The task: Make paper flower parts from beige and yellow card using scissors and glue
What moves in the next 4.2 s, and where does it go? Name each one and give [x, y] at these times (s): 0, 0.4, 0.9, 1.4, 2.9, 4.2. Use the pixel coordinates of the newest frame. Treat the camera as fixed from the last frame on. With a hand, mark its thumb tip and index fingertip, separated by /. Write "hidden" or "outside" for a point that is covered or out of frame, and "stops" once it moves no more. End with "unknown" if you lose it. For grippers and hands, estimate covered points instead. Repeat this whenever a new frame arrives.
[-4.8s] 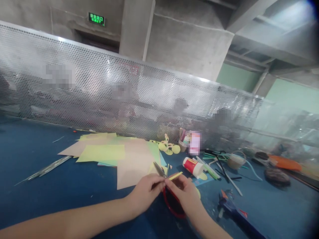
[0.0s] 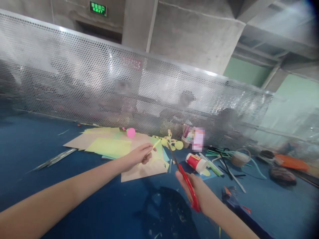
thin yellow paper strip: [154, 147] [154, 156] [167, 168] [165, 169] [162, 169] [162, 168]
red and yellow scissors: [184, 181] [172, 188] [174, 195] stops
pink paper flower with round base: [129, 132] [129, 132] [129, 132] [132, 131] hidden [150, 139]
left hand: [154, 147]/[155, 152] [155, 149]/[154, 151] [157, 150]/[158, 151] [136, 135]/[136, 132] unknown
right hand: [175, 174]/[183, 189] [174, 183]/[174, 179] [168, 177]/[167, 179] [167, 176]/[166, 180] [170, 184]/[167, 186] [169, 183]/[167, 186]

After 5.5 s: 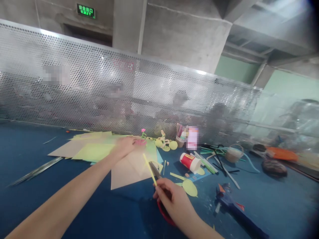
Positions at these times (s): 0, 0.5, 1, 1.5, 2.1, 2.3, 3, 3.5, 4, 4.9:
thin yellow paper strip: [151, 171] [153, 172] [152, 175] [152, 178] [151, 179] [150, 179] [167, 173] [168, 174] [169, 175] [200, 170]
right hand: [157, 187]/[154, 189] [158, 183]/[154, 184] [157, 186]/[153, 189] [162, 179]/[158, 186] [155, 188]/[152, 193] [155, 188]/[151, 193] [172, 170]/[169, 168] [167, 173]/[166, 178] [162, 183]/[161, 182] [195, 181]/[192, 180]

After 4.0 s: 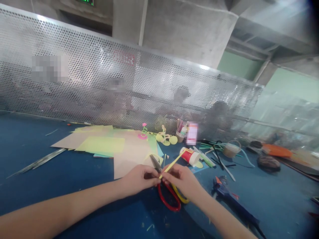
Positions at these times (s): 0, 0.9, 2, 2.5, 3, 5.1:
thin yellow paper strip: [171, 165] [200, 162] [197, 160] [191, 160] [185, 161] [174, 160]
red and yellow scissors: [168, 187] [168, 187] [168, 187] [168, 187] [168, 187] [210, 180]
left hand: [159, 180]/[160, 184] [190, 180]/[189, 185] [187, 180]/[188, 184] [189, 157]/[189, 157] [190, 155]/[187, 158] [182, 149]/[182, 155]
right hand: [165, 172]/[163, 171] [195, 172]/[192, 170] [192, 169]/[191, 170] [190, 167]/[183, 169] [219, 176]/[226, 182] [201, 174]/[201, 184]

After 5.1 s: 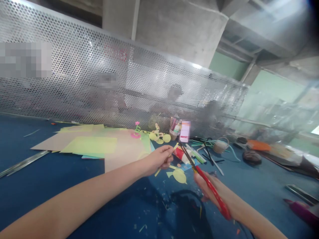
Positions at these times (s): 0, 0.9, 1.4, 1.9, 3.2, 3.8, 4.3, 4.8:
thin yellow paper strip: [166, 159] [165, 162] [159, 158] [152, 154] [146, 150] [144, 143] [142, 160] [152, 166]
red and yellow scissors: [202, 178] [199, 175] [186, 168] [177, 162] [168, 153] [163, 153] [158, 155] [158, 161]
left hand: [175, 148]/[175, 155] [177, 152]/[174, 159] [169, 150]/[167, 155] [161, 144]/[159, 146] [148, 134]/[150, 134] [147, 131]/[149, 131] [148, 145]/[146, 149] [155, 148]/[154, 153]
right hand: [193, 172]/[193, 182] [188, 171]/[197, 184] [175, 164]/[180, 173] [172, 158]/[179, 164] [168, 151]/[171, 156] [162, 152]/[167, 157] [158, 157]/[162, 160] [157, 160]/[156, 167]

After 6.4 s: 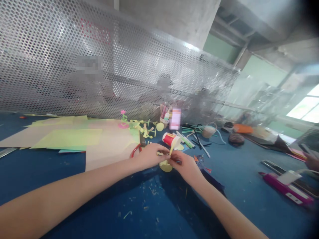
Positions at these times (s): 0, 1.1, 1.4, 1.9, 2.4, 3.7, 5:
thin yellow paper strip: [172, 148] [169, 147] [167, 145] [166, 146] [165, 147] [165, 145] [170, 142]
blue hot glue gun: [207, 174] [197, 164] [195, 161] [183, 160] [183, 160] [181, 158] [204, 165]
left hand: [169, 157]/[171, 155] [169, 157]/[167, 158] [168, 155]/[166, 157] [167, 155]/[165, 157] [166, 156]/[163, 158] [166, 156]/[163, 157] [171, 151]/[168, 154]

